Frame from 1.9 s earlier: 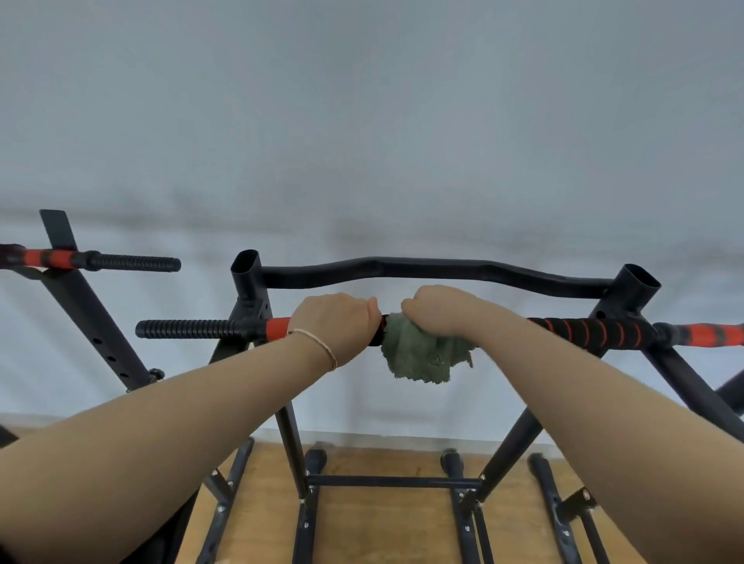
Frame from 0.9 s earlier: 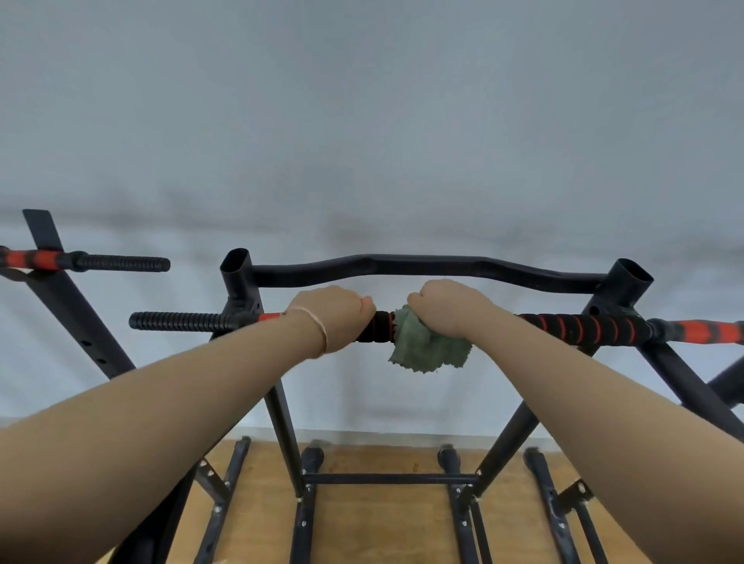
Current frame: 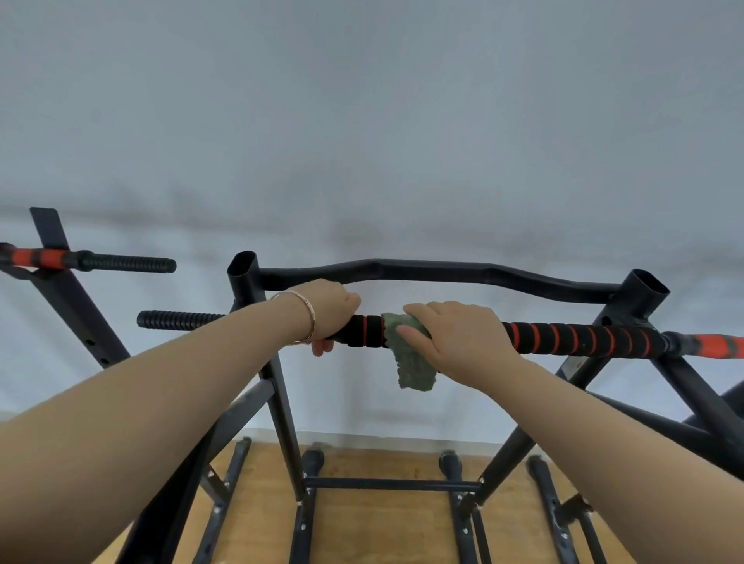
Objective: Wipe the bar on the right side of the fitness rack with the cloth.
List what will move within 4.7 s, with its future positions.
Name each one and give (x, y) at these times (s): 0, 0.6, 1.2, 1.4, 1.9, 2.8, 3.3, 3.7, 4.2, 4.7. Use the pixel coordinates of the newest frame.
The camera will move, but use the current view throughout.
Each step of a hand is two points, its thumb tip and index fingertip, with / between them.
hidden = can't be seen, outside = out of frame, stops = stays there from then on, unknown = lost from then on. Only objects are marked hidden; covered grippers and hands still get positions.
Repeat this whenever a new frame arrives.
green cloth: (412, 352) (415, 345) (401, 362) (414, 346) (461, 335) (464, 366) (428, 356) (456, 349) (451, 356) (474, 353)
black and red barbell bar with foam grip: (494, 336) (491, 339) (499, 339) (502, 345) (504, 346) (500, 349) (502, 355) (509, 354) (500, 350) (493, 341)
left hand: (338, 313)/(335, 325) (328, 321)/(338, 317) (304, 330)/(319, 319) (306, 320)/(318, 319) (383, 309)/(380, 318) (378, 334)/(381, 331) (385, 330)/(370, 366) (364, 334)/(372, 329) (401, 323)/(393, 341) (393, 332)/(395, 327)
right hand: (401, 322)/(407, 316) (411, 288)/(412, 299) (380, 312)/(392, 319) (397, 300)/(405, 316) (494, 266)/(494, 308) (435, 323)/(447, 339) (434, 341)/(446, 343) (437, 302)/(457, 325) (450, 337)/(462, 340) (452, 317)/(462, 336)

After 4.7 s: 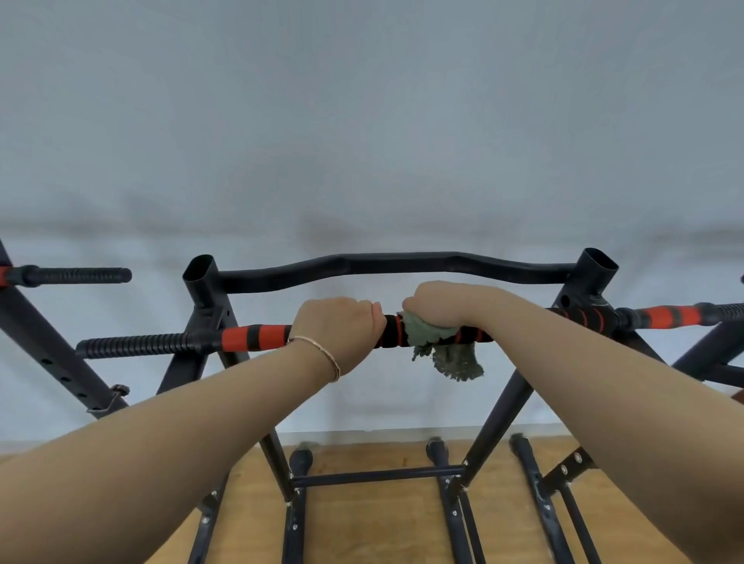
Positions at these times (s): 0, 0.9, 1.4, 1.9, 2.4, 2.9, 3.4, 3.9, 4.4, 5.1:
green cloth: (439, 340) (434, 339) (433, 352) (438, 336) (433, 337) (447, 340) (451, 339) (459, 331) (460, 331) (452, 345)
left hand: (358, 326)/(360, 321) (361, 322)/(365, 315) (371, 311)/(364, 334) (351, 323)/(365, 311) (389, 298)/(380, 329) (374, 314)/(377, 305) (386, 307)/(382, 320) (377, 316)/(388, 307) (400, 312)/(390, 317) (390, 321)/(402, 312)
right hand: (417, 306)/(426, 324) (414, 306)/(430, 322) (432, 331)/(443, 333) (434, 303)/(443, 313) (440, 318)/(451, 323) (437, 310)/(444, 314) (448, 320)/(456, 317) (448, 298)/(461, 305) (446, 316)/(458, 320) (468, 328)/(476, 328)

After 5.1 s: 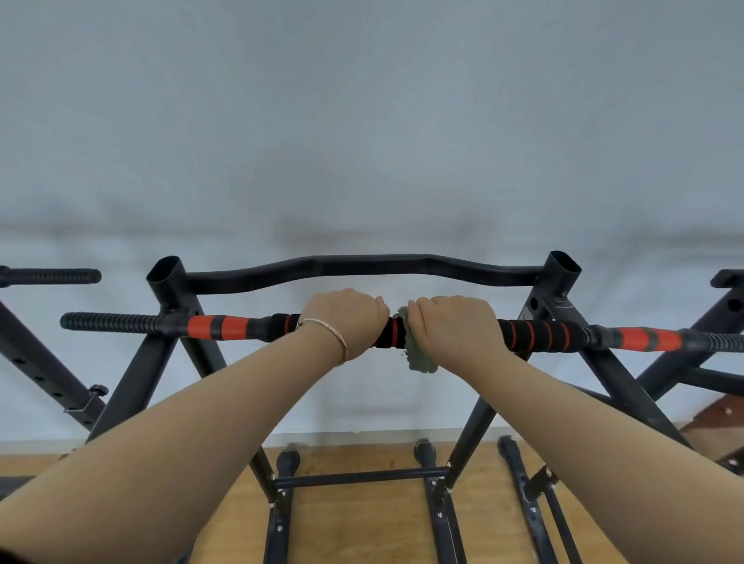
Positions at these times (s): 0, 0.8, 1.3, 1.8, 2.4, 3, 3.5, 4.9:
green cloth: (414, 347) (427, 329) (435, 329) (423, 336) (426, 318) (438, 315) (445, 315) (446, 324)
black and red barbell bar with foam grip: (425, 333) (424, 327) (421, 324) (424, 325) (424, 324) (419, 308) (420, 313) (423, 322)
left hand: (352, 322)/(365, 314) (375, 314)/(377, 321) (371, 320)/(374, 312) (368, 314)/(377, 300) (384, 298)/(372, 326) (374, 298)/(370, 299) (408, 284)/(378, 318) (415, 294)/(384, 329)
right hand: (431, 330)/(436, 330) (433, 312)/(442, 321) (430, 326)/(441, 326) (435, 318)/(443, 323) (440, 310)/(445, 305) (431, 291)/(440, 293) (435, 301)/(455, 302) (440, 305)/(468, 322)

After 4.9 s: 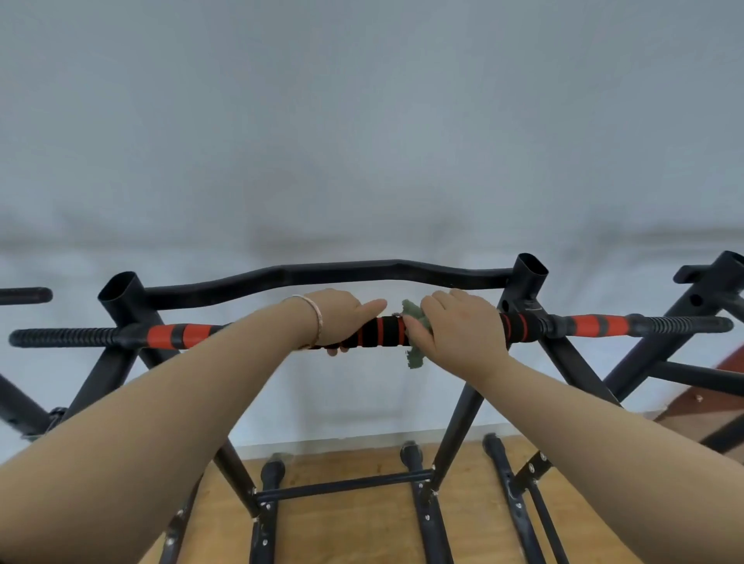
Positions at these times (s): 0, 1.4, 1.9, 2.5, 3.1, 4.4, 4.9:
green cloth: (415, 331) (431, 301) (468, 270) (458, 314) (466, 327) (448, 318) (407, 333)
black and red barbell bar with foam grip: (393, 330) (395, 317) (402, 318) (402, 318) (376, 322) (351, 328) (351, 329)
left hand: (383, 303)/(353, 339) (374, 301)/(372, 301) (443, 262)/(443, 272) (435, 273)/(430, 255) (480, 331)/(447, 309) (453, 330)/(422, 313) (441, 292)/(415, 312)
right hand: (409, 313)/(437, 328) (419, 277)/(434, 286) (481, 255)/(469, 260) (492, 284)/(500, 288) (490, 291)/(493, 311) (482, 297)/(489, 303) (480, 295)/(491, 307)

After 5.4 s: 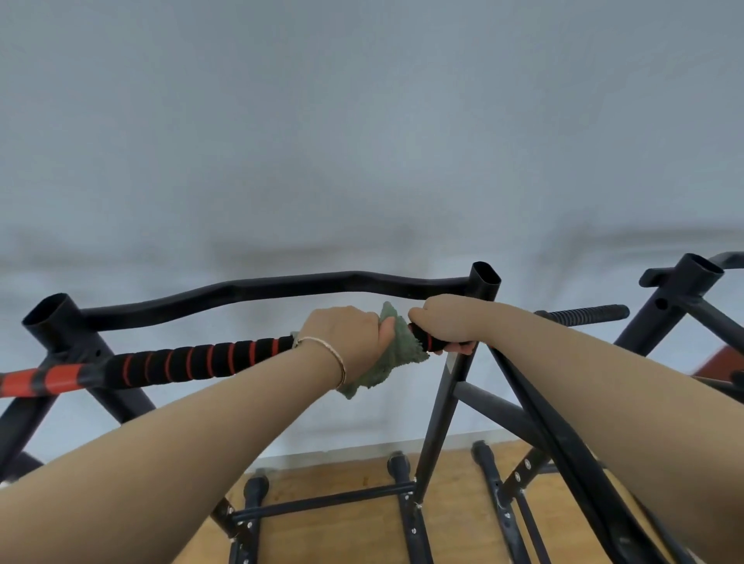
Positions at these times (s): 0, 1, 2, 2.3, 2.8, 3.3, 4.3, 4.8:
green cloth: (389, 350) (390, 343) (391, 312) (435, 319) (406, 359) (415, 349) (408, 344) (406, 354)
left hand: (384, 321)/(360, 336) (363, 329)/(381, 293) (389, 279)/(369, 273) (407, 304)/(396, 265) (347, 337)/(362, 320) (360, 315)/(361, 319) (329, 331)/(343, 317) (335, 334)/(346, 315)
right hand: (415, 309)/(435, 341) (422, 312)/(437, 333) (446, 285)/(435, 282) (491, 270)/(474, 261) (400, 343)/(407, 318) (402, 295)/(416, 318) (385, 294)/(406, 297) (399, 312)/(412, 328)

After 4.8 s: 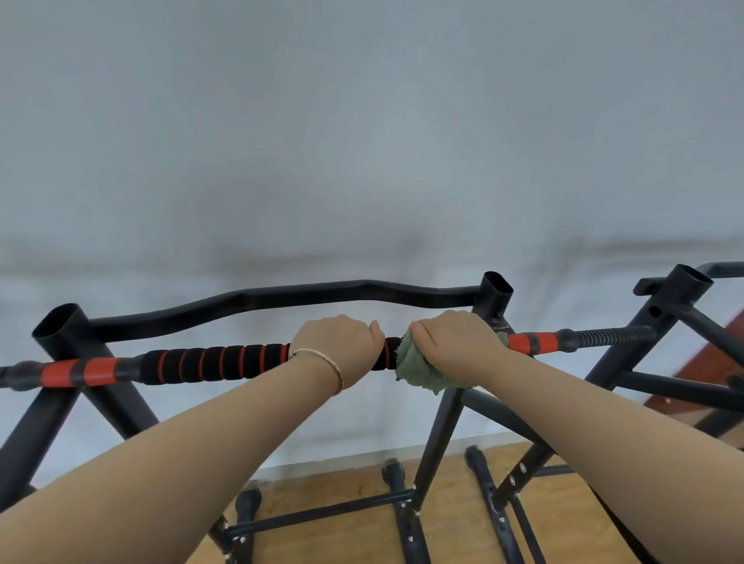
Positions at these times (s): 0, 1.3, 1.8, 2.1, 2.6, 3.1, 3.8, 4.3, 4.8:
green cloth: (424, 363) (416, 354) (431, 360) (409, 340) (399, 345) (380, 356) (395, 344) (344, 349) (403, 345)
black and red barbell bar with foam grip: (325, 358) (324, 354) (326, 353) (315, 353) (306, 354) (305, 350) (307, 352) (310, 351) (327, 362)
left hand: (354, 344)/(363, 324) (349, 340)/(354, 329) (329, 345)/(347, 319) (312, 297)/(308, 303) (271, 346)/(280, 335) (285, 341)/(296, 315) (249, 345)/(262, 330) (248, 352)/(253, 345) (357, 320)/(352, 318)
right hand: (418, 322)/(430, 337) (417, 339)/(426, 349) (417, 317)/(429, 330) (412, 296)/(418, 318) (338, 338)/(350, 344) (340, 311)/(354, 331) (329, 358)/(329, 350) (320, 303)/(338, 330) (416, 278)/(415, 316)

